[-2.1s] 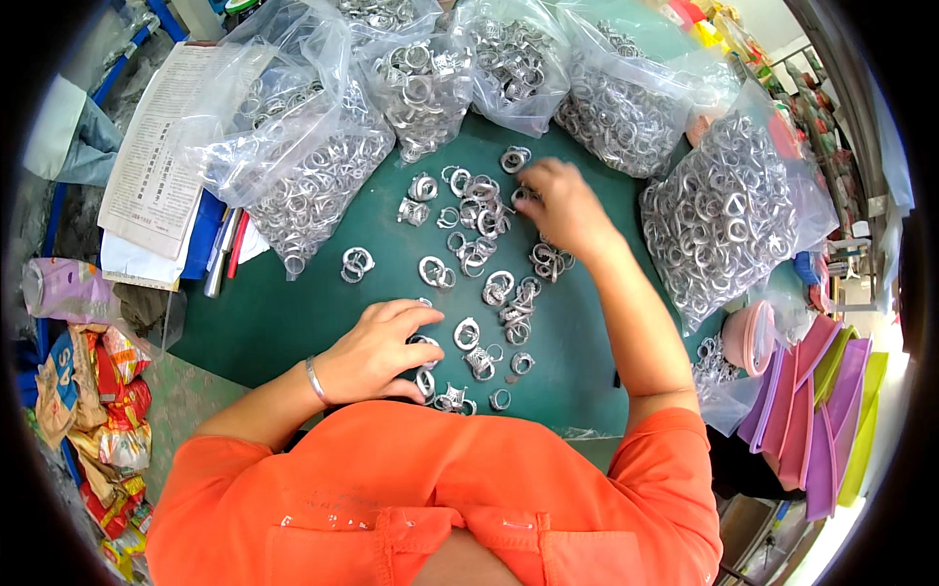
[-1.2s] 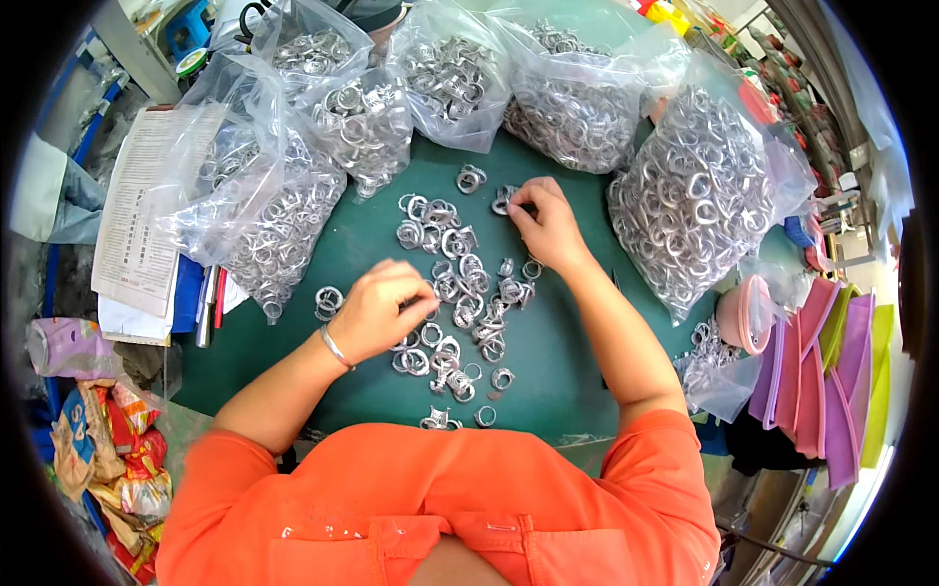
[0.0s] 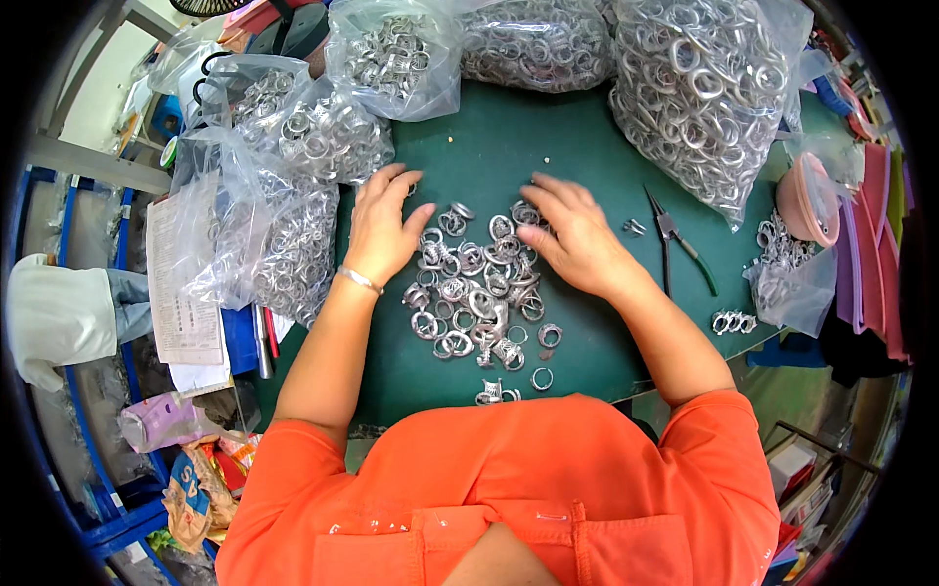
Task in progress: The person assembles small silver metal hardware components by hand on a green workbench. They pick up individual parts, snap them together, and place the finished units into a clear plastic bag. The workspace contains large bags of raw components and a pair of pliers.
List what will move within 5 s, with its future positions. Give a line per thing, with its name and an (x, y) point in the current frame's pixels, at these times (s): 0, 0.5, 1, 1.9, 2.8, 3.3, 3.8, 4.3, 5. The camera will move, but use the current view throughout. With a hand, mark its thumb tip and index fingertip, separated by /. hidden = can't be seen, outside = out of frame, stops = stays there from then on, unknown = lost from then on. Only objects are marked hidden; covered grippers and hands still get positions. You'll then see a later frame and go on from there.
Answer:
pile of silver metal rings: (475, 286) (475, 286) (489, 284) (480, 298) (464, 270) stops
round silver metal ring: hidden hidden hidden hidden (537, 310) (537, 310) (534, 303) (534, 272) hidden
small silver metal ring: hidden hidden hidden hidden hidden hidden hidden (497, 300) (435, 272)
left hand: (430, 212)/(423, 188) (420, 229)/(416, 213) (500, 324)/(500, 296) (440, 303)/(443, 295) (491, 306)/(486, 290) (502, 335)/(507, 292) (507, 368)/(503, 338) (497, 315)/(487, 289) (450, 286)/(448, 273)
right hand: (520, 242)/(521, 199) (536, 269)/(535, 248) (538, 297)/(538, 287) (557, 315)/(553, 284) (554, 294)/(555, 282) (538, 280)/(537, 275) (544, 290)/(534, 290) (550, 264)/(532, 254) (510, 17)/outside

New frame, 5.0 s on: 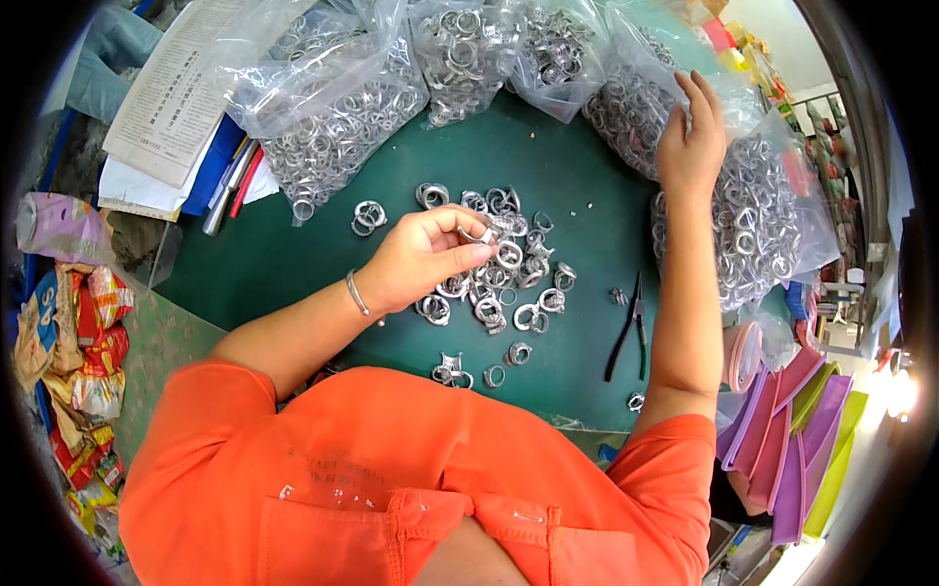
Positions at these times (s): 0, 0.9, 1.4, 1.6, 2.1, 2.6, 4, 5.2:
pile of silver metal rings: (496, 264) (496, 264) (496, 264) (496, 264) (496, 264) (480, 264) (465, 270) (480, 265)
small silver metal ring: (475, 233) (571, 197) hidden hidden hidden hidden hidden hidden
left hand: (481, 254)/(487, 242) (488, 308)/(504, 275) (476, 278)/(488, 246) (467, 246)/(464, 208) (438, 223)/(443, 186) (448, 215)/(453, 203) (467, 229)/(472, 235) (413, 241)/(422, 214)
right hand: (673, 107)/(672, 75) (558, 207)/(576, 178) (601, 131)/(606, 105) (479, 263)/(471, 222) (510, 185)/(513, 167) (540, 217)/(532, 208) (468, 290)/(481, 242) (535, 270)/(551, 244)

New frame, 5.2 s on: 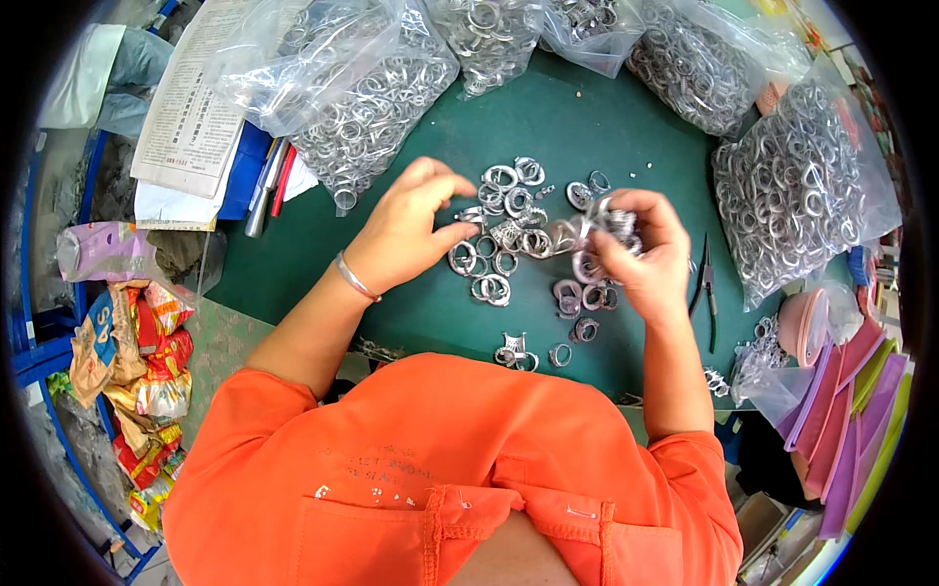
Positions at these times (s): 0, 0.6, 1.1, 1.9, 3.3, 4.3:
wide patterned silver ring: hidden (496, 228) (532, 234) (533, 245) stops
left hand: (463, 219)/(470, 190) (494, 220)/(500, 213) (521, 237)/(530, 214) (522, 255)/(518, 235) (529, 274)/(535, 221) (524, 268)/(526, 208)
right hand: (596, 240)/(611, 211) (534, 265)/(537, 218) (541, 260)/(552, 227) (537, 267)/(542, 241) (549, 262)/(548, 234) (541, 269)/(562, 243)

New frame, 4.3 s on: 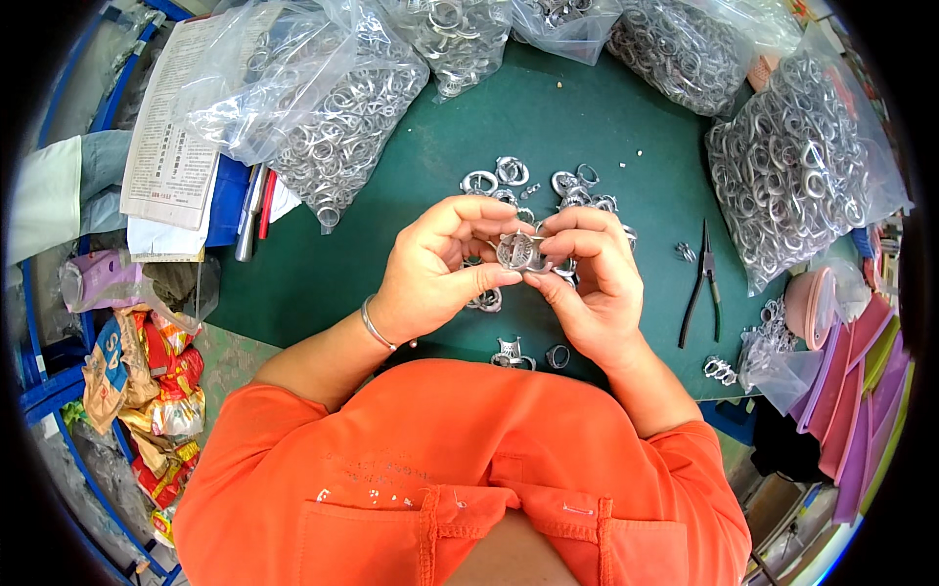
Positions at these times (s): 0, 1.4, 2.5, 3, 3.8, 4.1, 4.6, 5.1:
pile of silver metal rings: (546, 217) (546, 217) (546, 217) (546, 217) (546, 217) (546, 217) (545, 251) (558, 258)
wide patterned silver ring: (519, 252) (524, 256) (510, 262) (531, 221) (541, 252) (656, 105) hidden hidden
left hand: (511, 274)/(509, 212) (501, 249)/(506, 233) (512, 281)/(513, 241) (482, 245)/(487, 207) (515, 252)/(522, 248) (495, 244)/(495, 231) (480, 317)/(517, 256) (477, 274)/(479, 260)
right hand: (529, 273)/(548, 246) (524, 268)/(535, 255) (537, 279)/(538, 264) (548, 218)/(555, 214) (544, 245)/(529, 231) (664, 106)/(651, 87) (580, 269)/(561, 188) (623, 262)/(641, 223)

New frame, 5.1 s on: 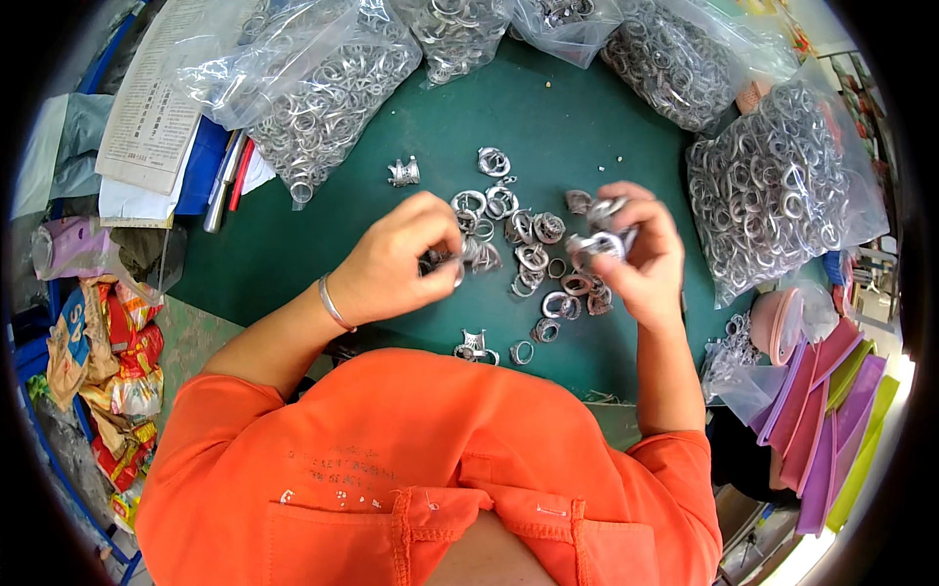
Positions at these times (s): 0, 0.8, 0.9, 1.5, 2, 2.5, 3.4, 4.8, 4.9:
pile of silver metal rings: (531, 252) (509, 284) (513, 276) (537, 279) (513, 265) (523, 258) stops
thick silver ring piece: hidden hidden hidden hidden hidden (561, 235) (624, 271) hidden hidden
left hand: (447, 263)/(450, 249) (487, 296)/(518, 249) (480, 279)/(502, 239) (471, 261)/(468, 245) (510, 222)/(511, 210) (493, 142)/(523, 125) outside (442, 219)/(443, 195) (434, 232)/(435, 210)
right hand: (596, 262)/(616, 225) (507, 302)/(522, 275) (508, 292)/(530, 267) (594, 274)/(599, 252) (526, 303)/(536, 266) (585, 243)/(597, 201) (641, 265)/(634, 241) (855, 162)/(859, 146) (818, 165)/(823, 143)

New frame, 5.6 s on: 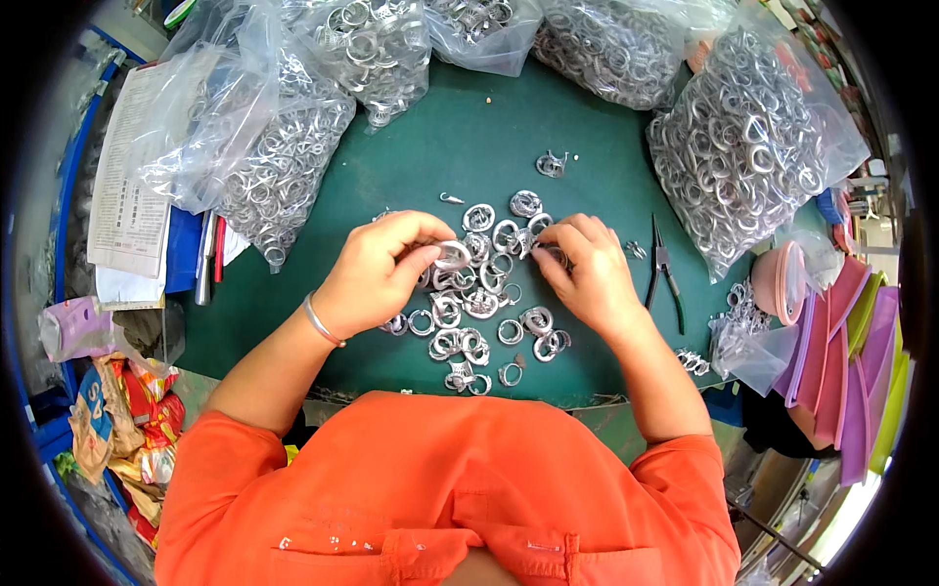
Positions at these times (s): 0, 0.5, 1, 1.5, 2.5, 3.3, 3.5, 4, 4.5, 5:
ridged silver metal ring: hidden hidden (514, 269) (494, 299) (537, 260) hidden hidden hidden hidden hidden
wide silver metal band: hidden hidden hidden hidden hidden hidden hidden (468, 262) (499, 256) hidden
left hand: (434, 255)/(445, 241) (447, 255)/(463, 232) (494, 264)/(503, 250) (476, 278)/(477, 276) (441, 234)/(448, 217) (461, 288)/(458, 264) (449, 299)/(449, 284) (457, 248)/(471, 242) (493, 271)/(493, 256) outside
right hand: (543, 258)/(546, 245) (550, 251)/(557, 232) (530, 284)/(530, 273) (508, 315)/(521, 305) (551, 260)/(553, 238) (564, 239)/(556, 229) (516, 287)/(510, 273) (495, 313)/(495, 302) (519, 273)/(520, 251) (530, 246)/(529, 234)

